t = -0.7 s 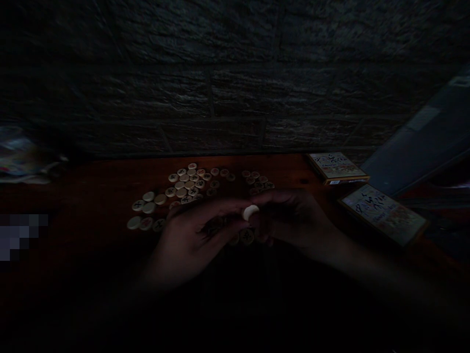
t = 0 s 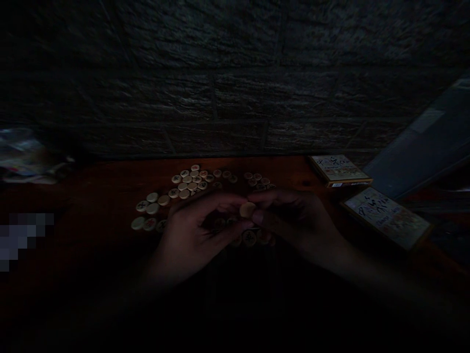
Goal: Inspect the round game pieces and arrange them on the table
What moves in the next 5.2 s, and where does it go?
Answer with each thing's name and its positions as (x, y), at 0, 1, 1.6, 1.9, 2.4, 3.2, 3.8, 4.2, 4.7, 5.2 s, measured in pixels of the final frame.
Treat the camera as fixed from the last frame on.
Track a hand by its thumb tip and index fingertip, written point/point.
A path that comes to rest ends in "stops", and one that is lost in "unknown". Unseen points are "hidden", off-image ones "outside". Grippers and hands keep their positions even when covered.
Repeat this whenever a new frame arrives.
left hand: (247, 222)/(249, 206) (252, 220)/(258, 194) (251, 213)/(251, 206) (251, 215)/(242, 213) (248, 213)/(242, 212) (236, 202)/(240, 208) (237, 205)/(241, 214) (238, 205)/(241, 217) (238, 206)/(242, 217) (213, 175)/(217, 181)
right hand: (251, 217)/(246, 200) (251, 225)/(248, 205) (254, 229)/(246, 211) (255, 229)/(247, 212) (254, 229)/(248, 213) (245, 258)/(235, 256) (244, 263)/(240, 269) (244, 262)/(237, 269) (244, 257)/(236, 268) (260, 214)/(255, 219)

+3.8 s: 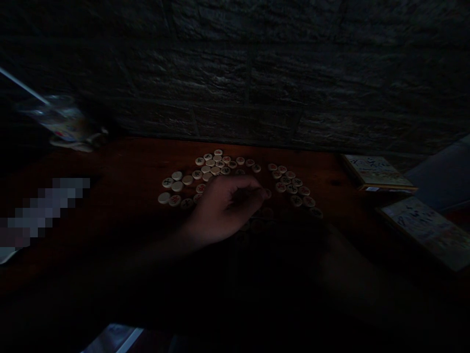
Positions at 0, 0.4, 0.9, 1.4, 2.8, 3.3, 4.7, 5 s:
round wooden chess piece with red character: hidden hidden hidden (244, 193) (245, 196) (269, 203) (287, 209) (281, 210)
left hand: (266, 193)/(267, 204) (266, 194)/(266, 207) (266, 196)/(267, 207) (243, 160)/(246, 167) (241, 203)/(244, 201) (258, 212)/(272, 204) (276, 212)/(291, 203) (278, 209)/(284, 210)
right hand: (266, 252)/(260, 257) (265, 251)/(256, 257) (265, 247)/(256, 256) (290, 206)/(283, 211) (292, 193)/(284, 194) (275, 207)/(272, 195) (282, 206)/(281, 214) (279, 215)/(277, 216)

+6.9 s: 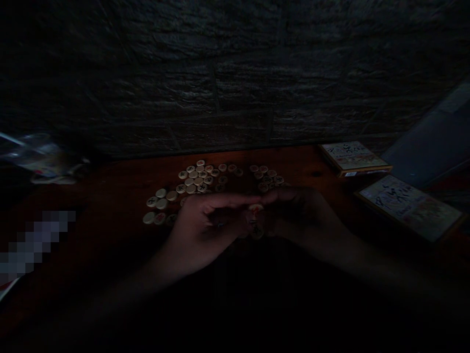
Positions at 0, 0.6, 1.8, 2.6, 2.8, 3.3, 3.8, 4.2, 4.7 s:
left hand: (255, 218)/(266, 201) (256, 217)/(265, 203) (261, 221)/(263, 197) (252, 208)/(263, 197) (254, 210)/(263, 201) (262, 225)/(270, 208) (256, 217)/(264, 204) (260, 228)/(273, 204) (254, 210)/(261, 202)
right hand: (252, 228)/(252, 214) (251, 225)/(249, 218) (254, 218)/(249, 207) (253, 218)/(249, 211) (254, 213)/(253, 216) (252, 220)/(259, 221) (253, 220)/(252, 217) (253, 227)/(257, 219) (254, 220)/(248, 211)

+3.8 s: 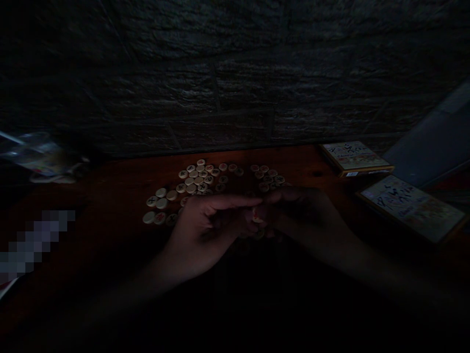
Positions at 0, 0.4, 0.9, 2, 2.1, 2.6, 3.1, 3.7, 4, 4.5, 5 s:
round wooden chess piece with red character: (257, 214) (261, 214) (255, 213) (260, 214) (262, 214) (257, 211) (259, 209) (255, 207) (256, 207) (259, 213) (257, 204)
left hand: (257, 217)/(265, 204) (261, 228)/(274, 204) (255, 210)/(262, 202) (263, 223)/(272, 201) (264, 226)/(275, 201) (260, 218)/(264, 198) (260, 219)/(265, 198) (262, 220)/(260, 195) (259, 216)/(262, 198) (258, 213)/(266, 200) (261, 212)/(262, 193)
right hand: (254, 220)/(253, 217) (253, 227)/(258, 219) (255, 220)/(249, 211) (253, 223)/(258, 215) (253, 223)/(259, 215) (254, 218)/(253, 212) (253, 222)/(255, 213) (255, 221)/(252, 212) (255, 222)/(253, 213) (256, 217)/(255, 216) (255, 224)/(257, 203)

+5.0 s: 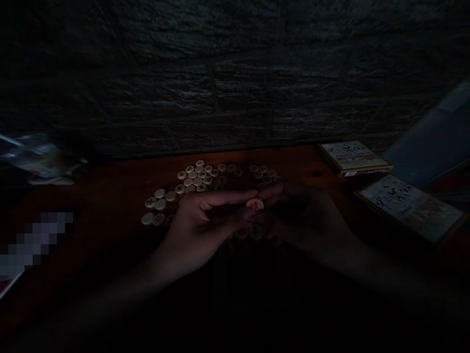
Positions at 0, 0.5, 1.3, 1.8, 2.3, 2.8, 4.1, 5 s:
round wooden chess piece with red character: (255, 205) (257, 209) (255, 213) (256, 211) (257, 212) stops
left hand: (259, 213)/(260, 194) (257, 207)/(259, 200) (265, 229)/(258, 196) (264, 228)/(267, 206) (266, 225)/(268, 210) (266, 227)/(268, 215) stops
right hand: (253, 225)/(255, 203) (254, 227)/(254, 209) (258, 227)/(250, 205) stops

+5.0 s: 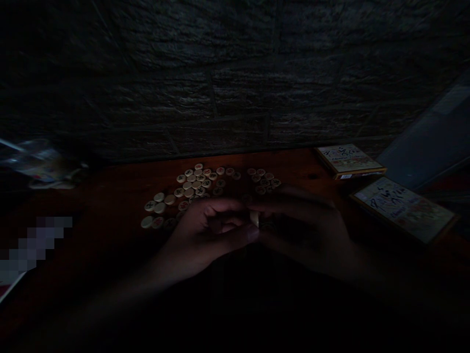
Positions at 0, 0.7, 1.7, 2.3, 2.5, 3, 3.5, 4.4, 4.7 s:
left hand: (264, 231)/(264, 217) (262, 232)/(265, 217) (257, 224)/(267, 208) (255, 219)/(265, 210) (258, 229)/(267, 215) (255, 216)/(263, 210) (256, 223)/(265, 212) (258, 225)/(262, 199) (257, 222)/(263, 204)
right hand: (255, 233)/(247, 209) (256, 232)/(248, 211) (253, 235)/(248, 208) (256, 228)/(250, 209) (254, 224)/(253, 213) (257, 216)/(251, 208) (254, 227)/(258, 211) (254, 221)/(252, 207) (255, 225)/(251, 208)

